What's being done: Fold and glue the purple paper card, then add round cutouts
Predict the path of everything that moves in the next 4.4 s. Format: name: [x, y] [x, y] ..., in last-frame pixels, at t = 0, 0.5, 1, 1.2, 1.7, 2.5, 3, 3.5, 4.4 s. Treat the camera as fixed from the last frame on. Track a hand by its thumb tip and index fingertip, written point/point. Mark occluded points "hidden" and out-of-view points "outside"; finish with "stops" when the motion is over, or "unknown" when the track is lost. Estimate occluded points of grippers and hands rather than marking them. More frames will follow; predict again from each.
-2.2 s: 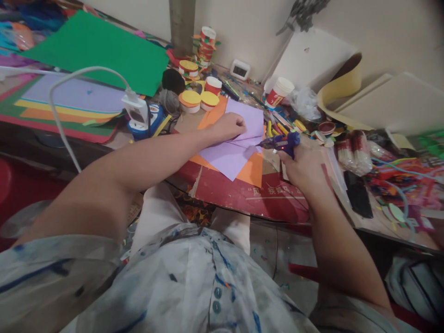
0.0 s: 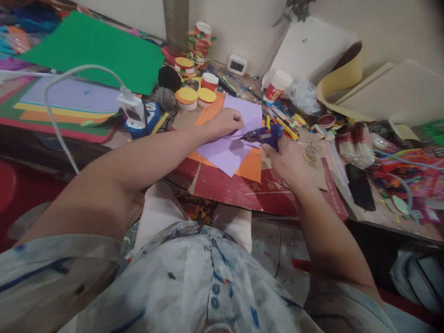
blue hot glue gun: [269, 136] [267, 138] [316, 150] [333, 161] [327, 166] [317, 172] stops
left hand: [242, 128]/[241, 131] [244, 128]/[242, 132] [243, 128]/[243, 132] [243, 133]/[245, 134] [246, 135]/[246, 135] [243, 141]/[244, 125] [233, 130]/[237, 121] [237, 135]/[239, 117] [243, 136]/[247, 118]
right hand: [263, 145]/[263, 144] [262, 147]/[261, 145] [308, 158]/[305, 155] [321, 169]/[330, 162] [289, 155]/[292, 134] [251, 154]/[257, 141] [232, 123]/[238, 112] [233, 125]/[238, 109] [233, 122]/[234, 105]

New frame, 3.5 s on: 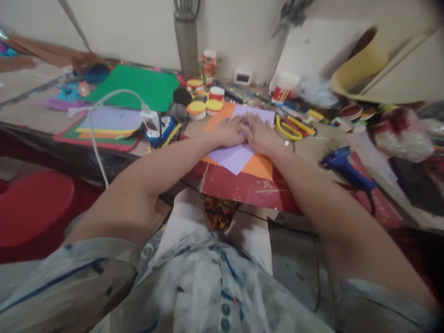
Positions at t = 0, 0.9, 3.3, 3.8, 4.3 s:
left hand: [246, 138]/[248, 121] [253, 138]/[256, 121] [251, 142]/[252, 121] [244, 117]/[246, 122] unknown
right hand: [240, 128]/[245, 113] [240, 125]/[241, 110] [242, 131]/[248, 116] [253, 116]/[255, 110] [239, 145]/[236, 143]

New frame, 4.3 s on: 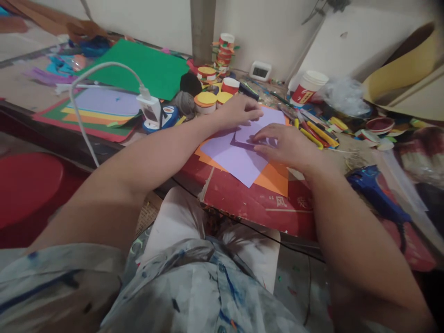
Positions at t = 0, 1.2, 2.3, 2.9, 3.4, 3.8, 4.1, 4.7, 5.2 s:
blue hot glue gun: [373, 190] [373, 190] [373, 190] [373, 190] [373, 190] [363, 183] [375, 181] [365, 167] [274, 160]
right hand: [251, 148]/[246, 145] [256, 148]/[259, 147] [254, 147]/[256, 144] [253, 143]/[256, 141] [354, 157]/[355, 149] [356, 197]/[351, 186] [371, 194]/[366, 180] [340, 175]/[341, 163] [273, 167]/[277, 166]

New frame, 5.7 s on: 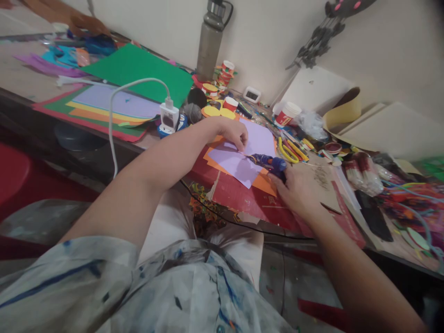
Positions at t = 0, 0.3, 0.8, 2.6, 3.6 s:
blue hot glue gun: [273, 165] [266, 160] [265, 158] [316, 183] [327, 190]
left hand: [241, 152]/[240, 153] [242, 151]/[241, 153] [242, 150]/[240, 152] [242, 151]/[241, 151] [256, 131]/[242, 147]
right hand: [267, 172]/[269, 174] [263, 169]/[265, 169] [263, 168]/[264, 167] [309, 179]/[307, 169] [229, 169]/[230, 153]

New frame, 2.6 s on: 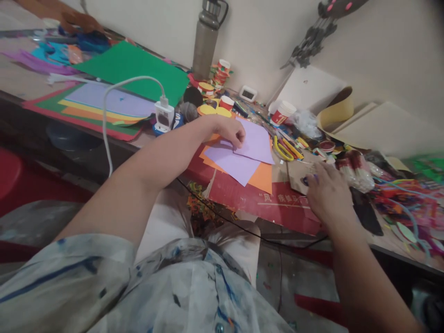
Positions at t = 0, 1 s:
blue hot glue gun: [309, 180] [319, 186]
left hand: [238, 150]/[236, 150] [251, 130]/[238, 145]
right hand: [302, 176]/[300, 167] [224, 167]/[226, 152]

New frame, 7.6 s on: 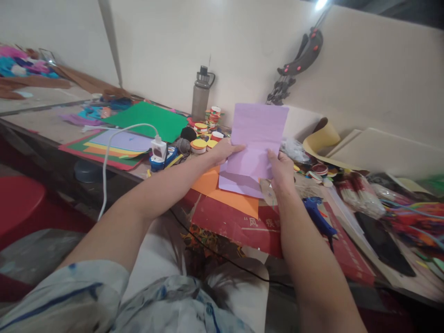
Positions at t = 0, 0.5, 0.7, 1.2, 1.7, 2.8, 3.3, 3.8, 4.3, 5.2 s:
purple paper sheet: [255, 142] [251, 138] [251, 138] [254, 129] [255, 129] [256, 136] [258, 137] [256, 143] [259, 144] [246, 156]
left hand: [251, 146]/[247, 143] [237, 130]/[239, 136] [237, 127]/[239, 133] [242, 132]/[239, 132] [246, 140]/[243, 137] [249, 142]/[245, 140] [249, 145]/[244, 144] [249, 142]/[245, 144] [249, 148]/[243, 151] [234, 124]/[241, 139]
right hand: [267, 150]/[265, 154] [270, 147]/[270, 156] [266, 149]/[265, 155] [267, 148]/[266, 151] [260, 154]/[262, 151] [267, 151]/[268, 153] [274, 147]/[271, 152] [263, 154]/[265, 151] [270, 151]/[274, 154] [274, 161]/[269, 159]

